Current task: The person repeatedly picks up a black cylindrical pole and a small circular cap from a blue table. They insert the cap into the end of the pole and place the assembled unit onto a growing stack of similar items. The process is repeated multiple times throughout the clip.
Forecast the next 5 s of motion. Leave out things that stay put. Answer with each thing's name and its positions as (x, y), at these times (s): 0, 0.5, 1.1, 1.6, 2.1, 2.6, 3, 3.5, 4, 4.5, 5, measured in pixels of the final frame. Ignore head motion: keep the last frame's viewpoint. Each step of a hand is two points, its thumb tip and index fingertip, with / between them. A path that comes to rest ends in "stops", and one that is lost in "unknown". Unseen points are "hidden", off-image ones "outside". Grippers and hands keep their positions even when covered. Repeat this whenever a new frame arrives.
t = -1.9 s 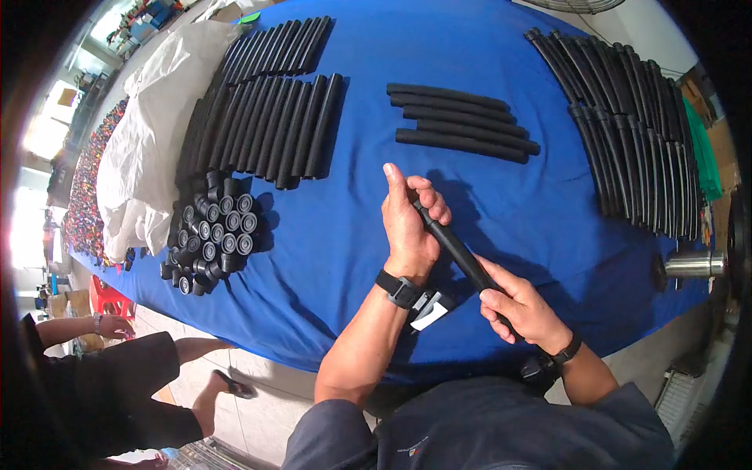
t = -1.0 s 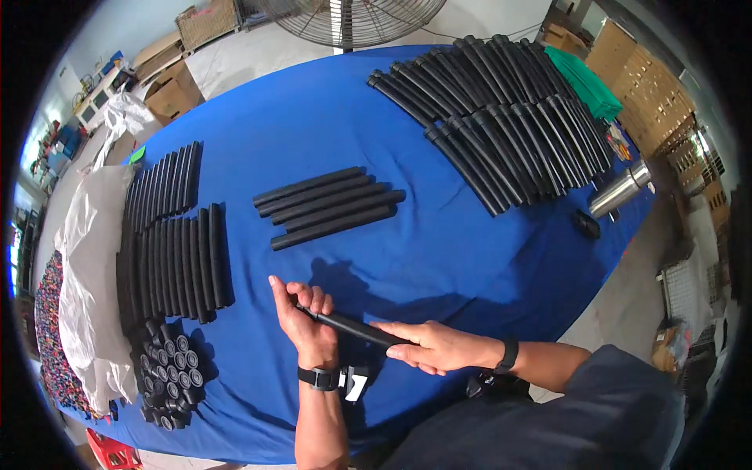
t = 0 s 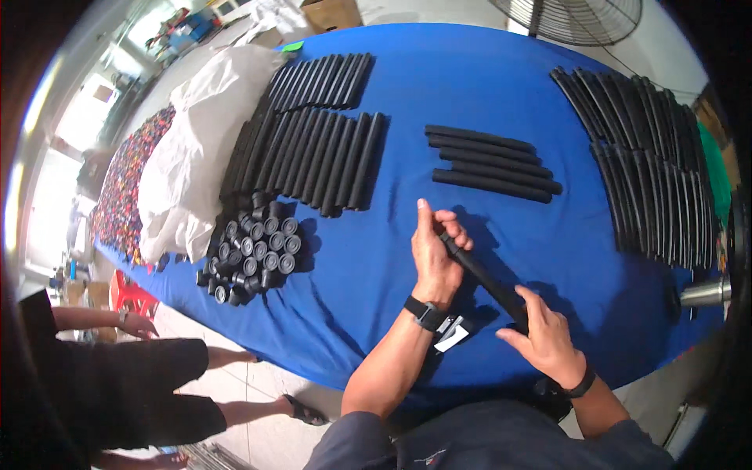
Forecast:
black pole with end cap: (488, 282) (500, 276) (504, 277) (523, 279) (522, 271) (521, 283) (513, 278) (506, 284) (516, 282) (503, 282) (507, 281)
left hand: (417, 201)/(447, 220) (446, 197)/(467, 213) (472, 201)/(477, 214) (503, 216)/(496, 231) (494, 210)/(491, 228) (493, 216)/(490, 236) (480, 217)/(477, 234) (474, 219)/(472, 232) (473, 215)/(472, 232) stops
right hand: (509, 324)/(518, 289) (520, 322)/(527, 300) (522, 314)/(526, 290) (539, 318)/(540, 304) (542, 309)/(551, 291) (548, 325)/(546, 317) (529, 316)/(542, 295) (533, 318)/(529, 317) (536, 309)/(545, 299) (523, 318)/(527, 323) (526, 317)/(535, 298)

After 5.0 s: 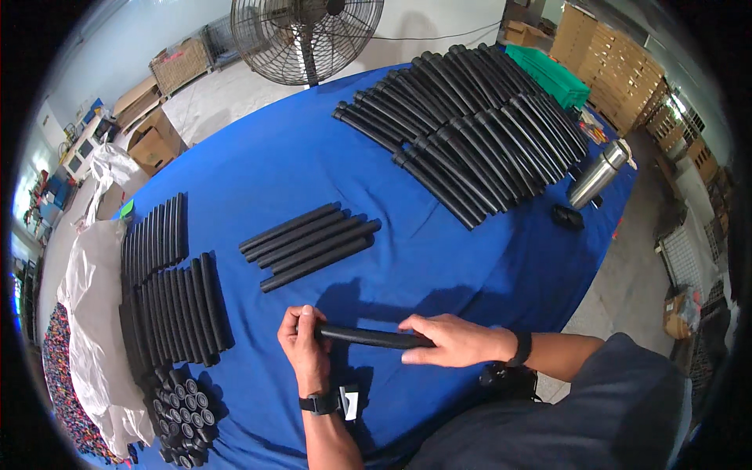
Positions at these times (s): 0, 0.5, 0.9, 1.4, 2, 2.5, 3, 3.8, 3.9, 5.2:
black pole with end cap: (370, 338) (369, 338) (368, 338) (371, 337) (368, 327) (369, 331) (369, 327) (446, 91) (445, 91) hidden
left hand: (304, 305)/(313, 316) (304, 306)/(312, 316) (303, 307)/(311, 317) (305, 307)/(314, 316) (300, 304)/(312, 317) (298, 303)/(310, 316) (303, 304)/(312, 317) (315, 312)/(328, 307) (316, 312)/(329, 308) (331, 299)/(343, 304)
right hand: (406, 357)/(408, 333) (406, 351)/(411, 337) (405, 348)/(413, 336) (408, 350)/(420, 344) (410, 340)/(403, 318) (412, 348)/(405, 327) (405, 340)/(404, 319) (438, 91)/(450, 88) (437, 91)/(450, 88) (393, 260)/(397, 260)

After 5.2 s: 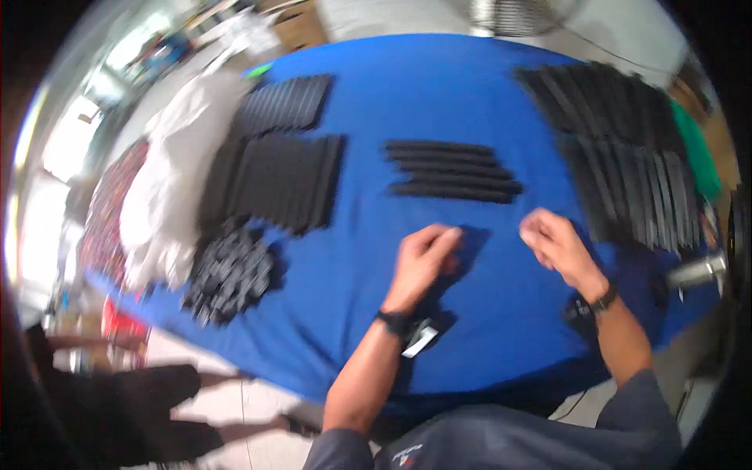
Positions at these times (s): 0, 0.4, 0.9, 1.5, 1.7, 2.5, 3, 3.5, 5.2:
black cylindrical pole: (452, 192) (452, 192) (454, 194) (461, 269) (448, 269) (453, 258) (525, 254) (517, 299) (514, 270)
small round black cap: (262, 267) (262, 267) (262, 267) (262, 267) (262, 267) (299, 262) (456, 274) hidden (463, 298)
left hand: (453, 233)/(458, 244) (382, 245)/(375, 245) (406, 207)/(411, 172) (423, 263)/(432, 248) (390, 267)/(390, 246) (310, 262)/(294, 242) (481, 252)/(492, 219) (480, 311)/(510, 276) (491, 285)/(509, 254)
right hand: (525, 229)/(526, 232) (486, 241)/(475, 249) (475, 260)/(468, 262) (481, 281)/(482, 256) (470, 292)/(478, 276) (475, 284)/(481, 270) (527, 286)/(524, 266) (523, 325)/(527, 295) (532, 299)/(549, 277)

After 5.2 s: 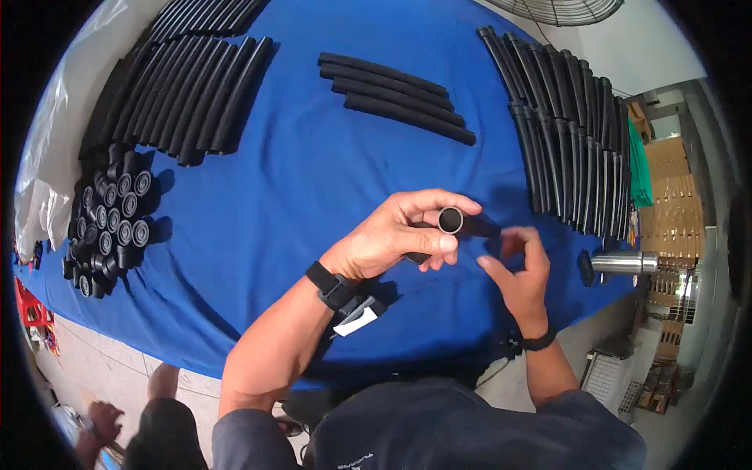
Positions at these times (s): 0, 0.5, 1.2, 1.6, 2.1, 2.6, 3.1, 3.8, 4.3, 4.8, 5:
black cylindrical pole: (470, 226) (469, 234) (473, 223) (466, 234) (464, 227) (467, 232) (451, 239) (422, 232) (411, 236) (406, 234) (413, 241)
small round black cap: (417, 255) (408, 263) (415, 184) (419, 199) (454, 152) (436, 170) (407, 165) (409, 171) (400, 176) stops
left hand: (452, 241)/(468, 206) (451, 244)/(477, 215) (402, 174)/(420, 157) (396, 164)/(424, 183) (413, 118)/(450, 122) (403, 134)/(447, 162) (367, 135)/(395, 147) (376, 142)/(392, 162) (374, 146)/(382, 166) (372, 144)/(377, 166) (332, 128)/(374, 144)
right hand: (480, 260)/(499, 239) (468, 258)/(472, 217) (487, 241)/(477, 232) (468, 254)/(468, 239) (464, 257)/(468, 240) (464, 257)/(467, 243) (465, 279)/(460, 249) (437, 277)/(447, 229) (424, 281)/(433, 235) (421, 281)/(424, 232) (436, 280)/(416, 242)

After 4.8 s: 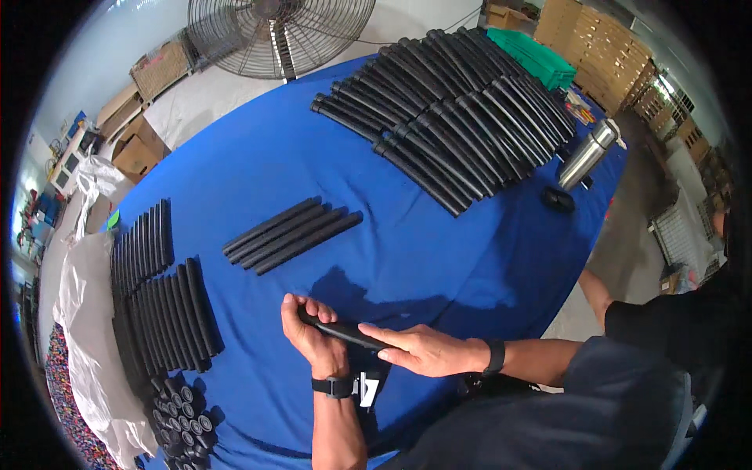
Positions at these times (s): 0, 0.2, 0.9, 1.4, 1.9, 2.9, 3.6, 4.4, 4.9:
black cylindrical pole: (350, 334) (359, 334) (358, 340) (364, 342) (364, 342) (358, 342) (374, 321) (380, 307) (375, 307)
small round black cap: (304, 314) (301, 315) (293, 320) (293, 320) (295, 320) (291, 321) hidden hidden hidden
left hand: (285, 295)/(300, 304) (256, 305)/(287, 293) (264, 300)/(290, 310) (266, 300)/(288, 311) (274, 298)/(291, 311) (269, 299)/(287, 308) (312, 278)/(322, 287) (315, 271)/(327, 286) (310, 272)/(322, 286)
right hand: (385, 356)/(362, 322) (390, 350)/(368, 328) (393, 363)/(371, 333) (400, 366)/(381, 353) (399, 366)/(384, 353) (393, 369)/(391, 355) (410, 344)/(405, 328) (427, 330)/(416, 315) (413, 323)/(404, 303)

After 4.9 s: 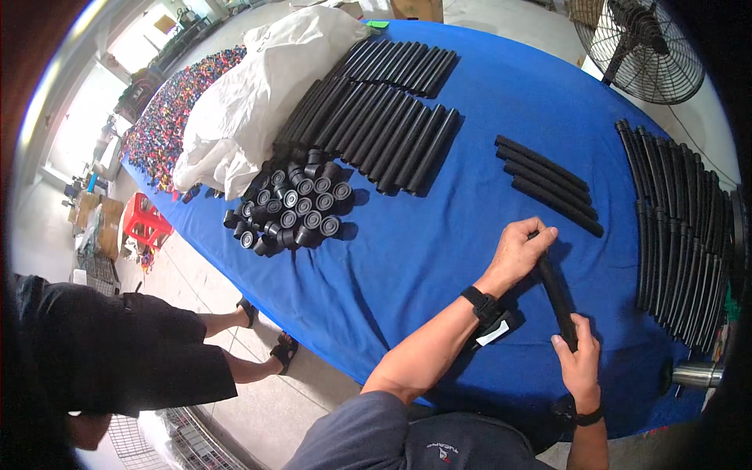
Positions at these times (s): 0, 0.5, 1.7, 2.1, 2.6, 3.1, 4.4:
left hand: (555, 227)/(546, 245) (554, 228)/(547, 247) (547, 223)/(542, 244) (551, 224)/(545, 245) (545, 226)/(540, 248) (536, 220)/(532, 241) (537, 226)/(531, 241)
right hand: (558, 337)/(568, 318) (558, 352)/(559, 334) (569, 329)/(576, 321) (565, 335)/(577, 323) (563, 348)/(560, 344) (559, 340)/(575, 327) (557, 341)/(551, 345)

